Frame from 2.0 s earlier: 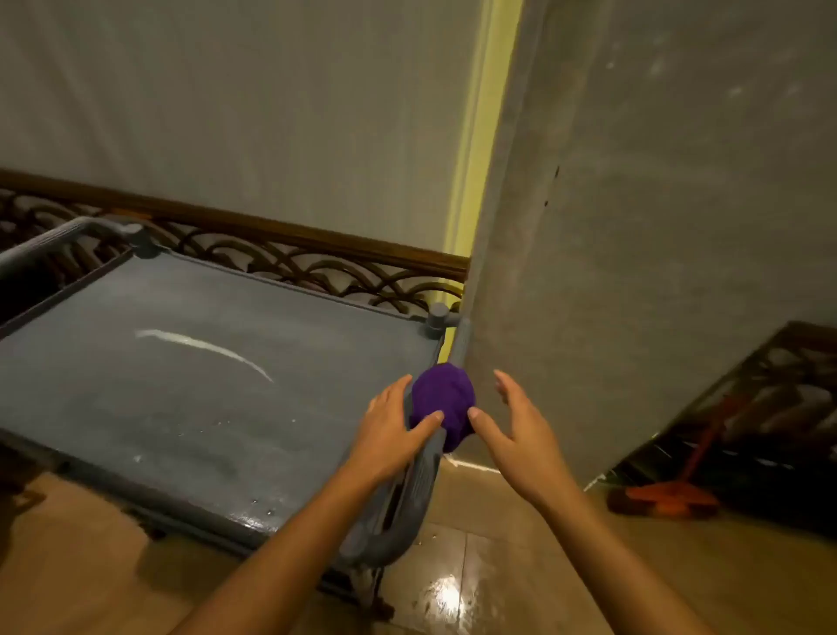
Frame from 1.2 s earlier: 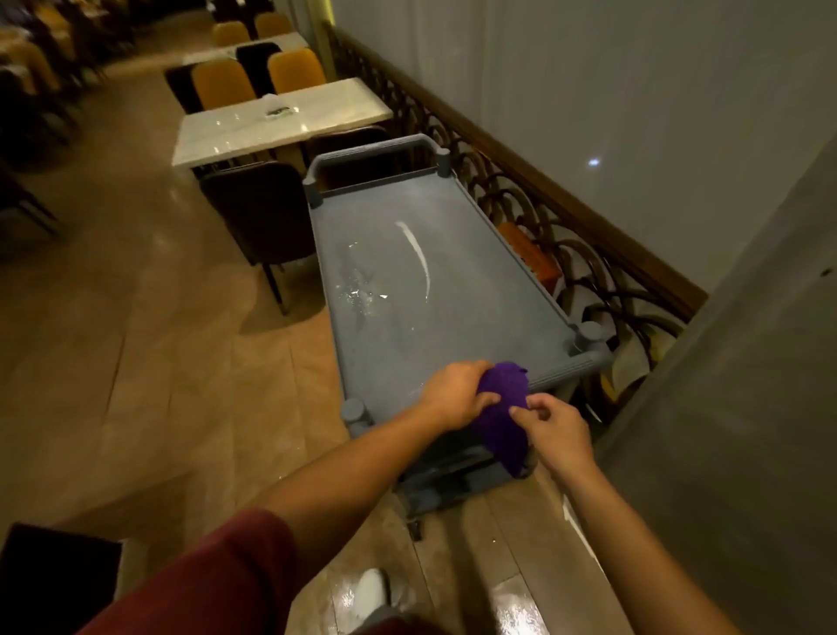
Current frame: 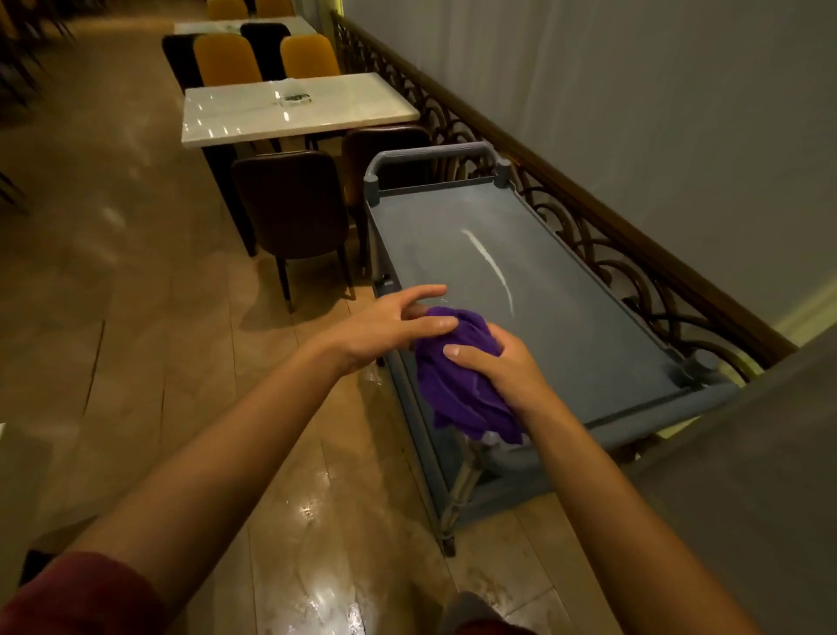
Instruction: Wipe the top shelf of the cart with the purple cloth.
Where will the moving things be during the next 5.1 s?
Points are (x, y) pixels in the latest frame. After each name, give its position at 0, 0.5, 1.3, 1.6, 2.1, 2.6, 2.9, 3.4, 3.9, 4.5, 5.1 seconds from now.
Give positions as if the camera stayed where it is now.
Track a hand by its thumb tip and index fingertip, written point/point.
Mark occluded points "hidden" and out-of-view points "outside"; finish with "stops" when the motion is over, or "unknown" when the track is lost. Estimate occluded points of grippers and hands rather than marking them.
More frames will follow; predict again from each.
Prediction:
purple cloth: (464, 374) (430, 275) (438, 252) (448, 222) (463, 216) (460, 233) (458, 258) (514, 303) (523, 307) (489, 241) (464, 228)
left hand: (455, 318)/(452, 285) (440, 230)/(441, 230) (444, 201)/(449, 204) (456, 214)/(466, 223) (463, 200)/(482, 198) (464, 224)/(492, 219) (464, 209)/(487, 200) (418, 230)/(436, 210) (417, 228)/(429, 210) (411, 214)/(425, 201) (401, 221)/(416, 204)
right hand: (447, 346)/(451, 323) (438, 240)/(437, 246) (441, 246)/(465, 233) (431, 213)/(455, 205) (473, 204)/(496, 200) (432, 229)/(482, 222) (458, 261)/(490, 249) (486, 297)/(522, 306) (505, 295)/(535, 312) (479, 241)/(495, 238) (451, 223)/(469, 219)

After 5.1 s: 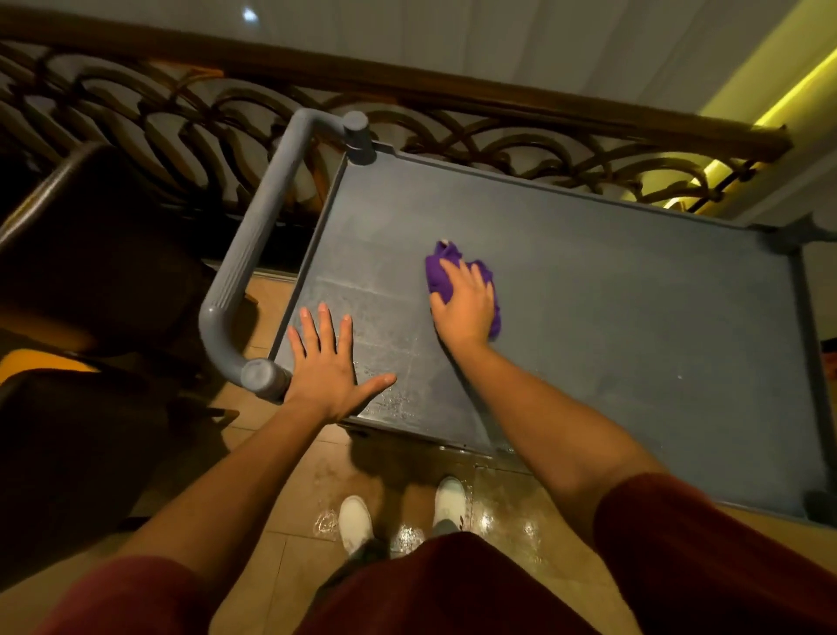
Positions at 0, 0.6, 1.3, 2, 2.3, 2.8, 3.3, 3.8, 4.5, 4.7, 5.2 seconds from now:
purple cloth: (456, 283) (426, 278) (448, 242) (407, 334) (407, 346) (473, 382) (398, 382) (523, 415) (596, 421) (571, 417) (629, 385)
left hand: (392, 372)/(344, 312) (392, 372)/(342, 310) (384, 379)/(332, 335) (403, 398)/(336, 333) (396, 417)/(347, 331) (400, 407)/(347, 333) (388, 440)/(338, 344) (394, 446)/(348, 353) (404, 380)/(375, 344) (415, 379)/(393, 349) (455, 381)/(424, 351)
right hand: (438, 294)/(446, 264) (416, 290)/(414, 264) (454, 222)/(453, 195) (405, 362)/(386, 342) (392, 333)/(397, 304) (472, 413)/(469, 379) (373, 383)/(394, 358) (523, 425)/(545, 411) (595, 431)/(610, 416) (554, 412)/(571, 390) (632, 372)/(644, 352)

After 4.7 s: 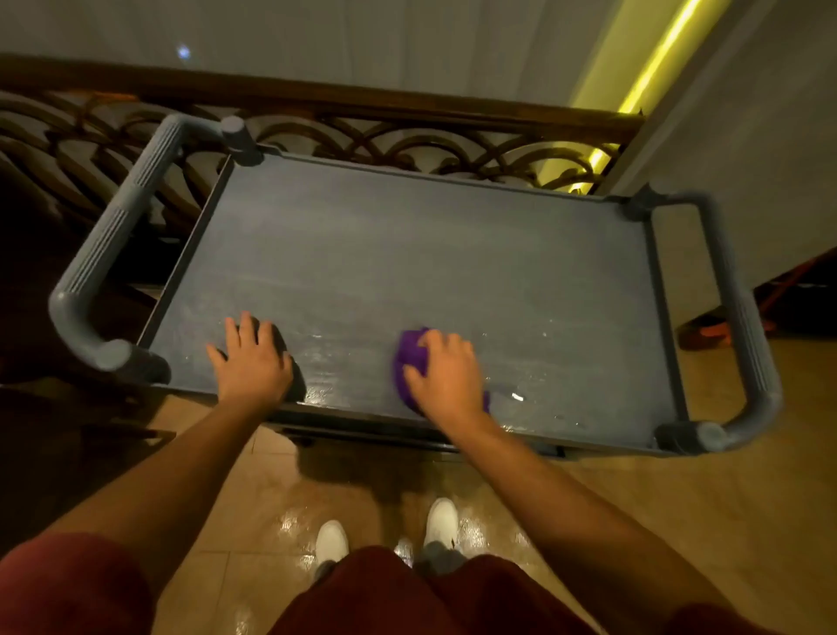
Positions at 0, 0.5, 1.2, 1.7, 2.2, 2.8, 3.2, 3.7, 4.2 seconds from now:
purple cloth: (425, 371) (488, 341) (505, 334) (507, 265) (527, 394) (579, 274) (583, 417) (571, 377) (381, 348)
left hand: (286, 353)/(266, 328) (324, 352)/(297, 328) (402, 363)/(337, 321) (421, 373)/(370, 304) (423, 376)/(372, 304) (466, 384)/(418, 310) (468, 384)/(421, 310) (386, 401)/(344, 324) (376, 397)/(334, 323)
right hand: (407, 367)/(425, 347) (487, 328)/(500, 310) (496, 312)/(516, 285) (498, 260)/(494, 229) (541, 428)/(512, 410) (576, 290)/(569, 261) (609, 441)/(581, 420) (552, 400)/(570, 366) (360, 366)/(371, 331)

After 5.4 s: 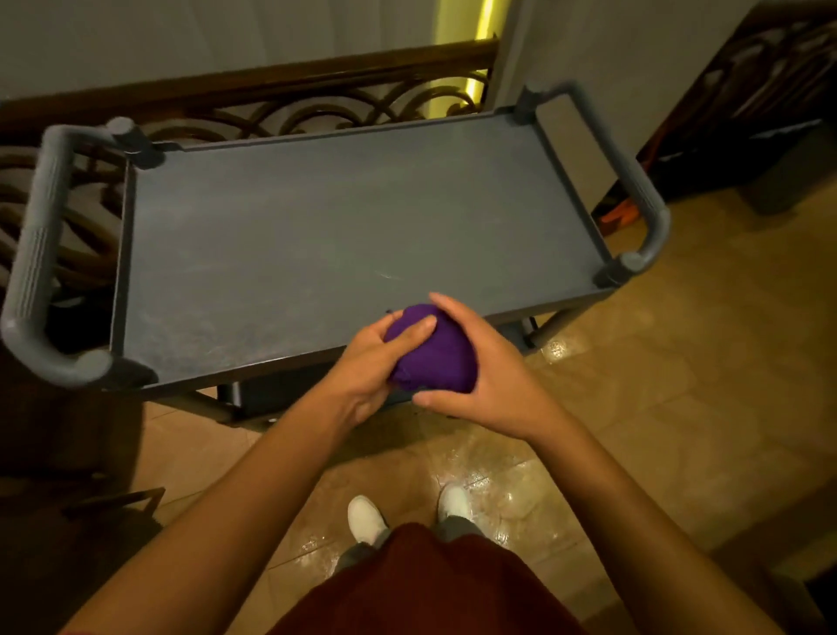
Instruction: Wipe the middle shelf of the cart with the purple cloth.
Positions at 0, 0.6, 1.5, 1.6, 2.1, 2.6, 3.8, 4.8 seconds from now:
purple cloth: (433, 351) (524, 402) (460, 374) (457, 368) (439, 350) (428, 352) (469, 292) (295, 335)
left hand: (432, 325)/(434, 319) (516, 385)/(501, 374) (469, 367)/(470, 368) (461, 360)/(466, 359) (437, 343)/(436, 331) (416, 344)/(427, 327) (334, 367)/(295, 345) (290, 374)/(252, 361)
right hand: (415, 390)/(428, 302) (541, 397)/(528, 377) (468, 365)/(465, 344) (462, 358)/(462, 338) (441, 342)/(451, 314) (415, 362)/(421, 324) (465, 293)/(466, 280) (291, 343)/(280, 342)

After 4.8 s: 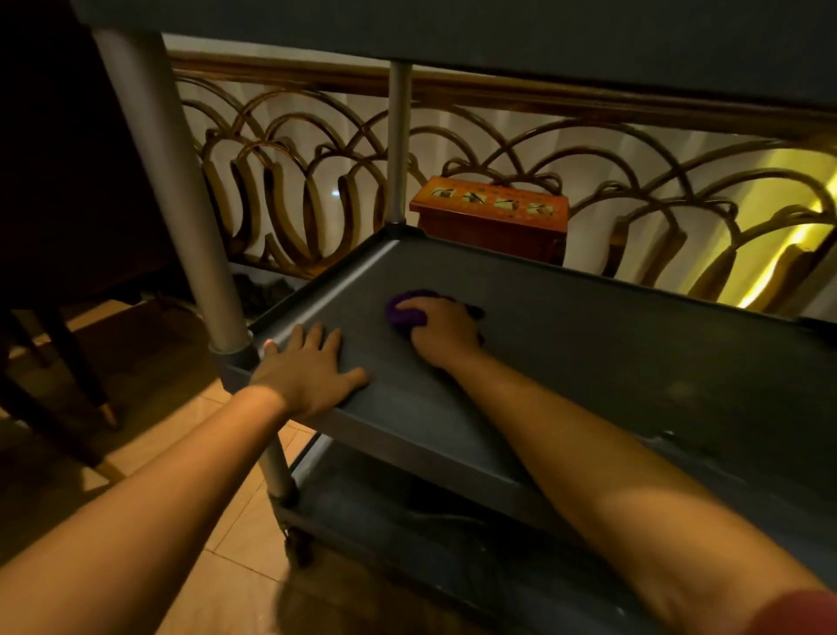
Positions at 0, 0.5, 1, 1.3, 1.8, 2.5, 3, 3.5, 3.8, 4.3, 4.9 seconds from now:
purple cloth: (422, 313) (417, 343) (594, 384) (508, 363) (791, 475) outside outside (830, 528) (751, 503) (524, 410) (341, 362)
left hand: (371, 370)/(338, 325) (373, 354)/(362, 330) (378, 373)/(362, 366) (424, 370)/(412, 356) (444, 387)/(421, 368) (460, 390)/(427, 377) (518, 427)/(489, 368) (467, 410)/(431, 350) (448, 410)/(409, 360) (351, 382)/(320, 341) (275, 344)/(274, 315)
right hand: (407, 318)/(393, 314) (394, 369)/(393, 326) (589, 389)/(576, 375) (498, 388)/(489, 355) (766, 460)/(783, 428) outside outside (814, 501)/(835, 455) (721, 501)/(754, 466) (515, 410)/(550, 375) (336, 391)/(359, 328)

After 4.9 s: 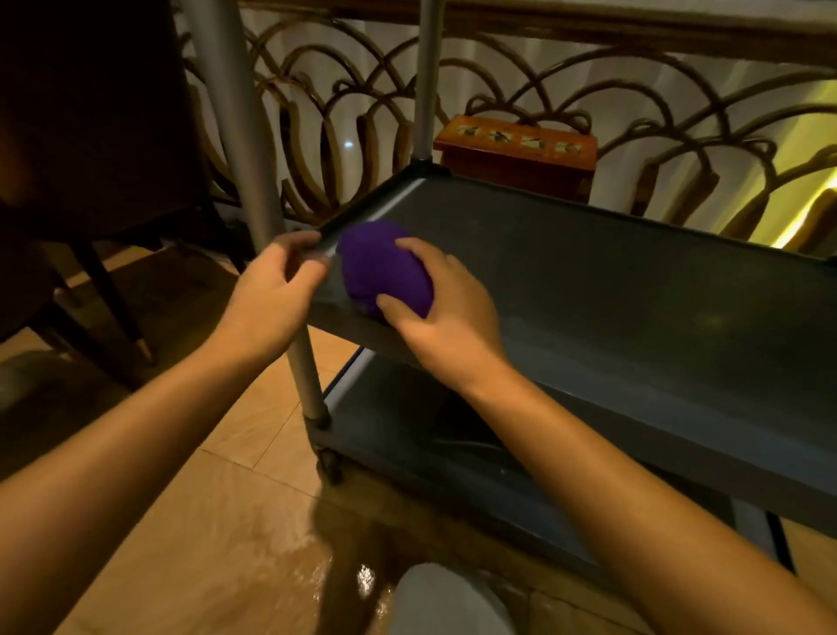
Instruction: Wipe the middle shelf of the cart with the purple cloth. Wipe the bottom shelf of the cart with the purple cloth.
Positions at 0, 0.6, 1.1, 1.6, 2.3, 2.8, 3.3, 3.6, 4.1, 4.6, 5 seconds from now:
purple cloth: (385, 270) (373, 434) (412, 475) (439, 472) (610, 499) (639, 523) (492, 448) (563, 451) (428, 415) (395, 421) (393, 436)
left hand: (323, 251)/(317, 228) (382, 404)/(380, 407) (422, 426)/(418, 437) (444, 425)/(445, 441) (412, 447)/(402, 412) (409, 443)/(397, 403) (403, 452)/(390, 404) (385, 458)/(380, 407) (368, 480)/(359, 413) (374, 479)/(359, 412) (380, 468)/(359, 410)
right hand: (381, 295)/(401, 238) (378, 475)/(375, 411) (400, 504)/(417, 439) (431, 491)/(448, 439) (597, 481)/(632, 464) (625, 511)/(660, 481) (477, 441)/(484, 416) (567, 436)/(578, 423) (436, 406)/(440, 385) (380, 438)/(386, 420) (388, 450)/(385, 424)

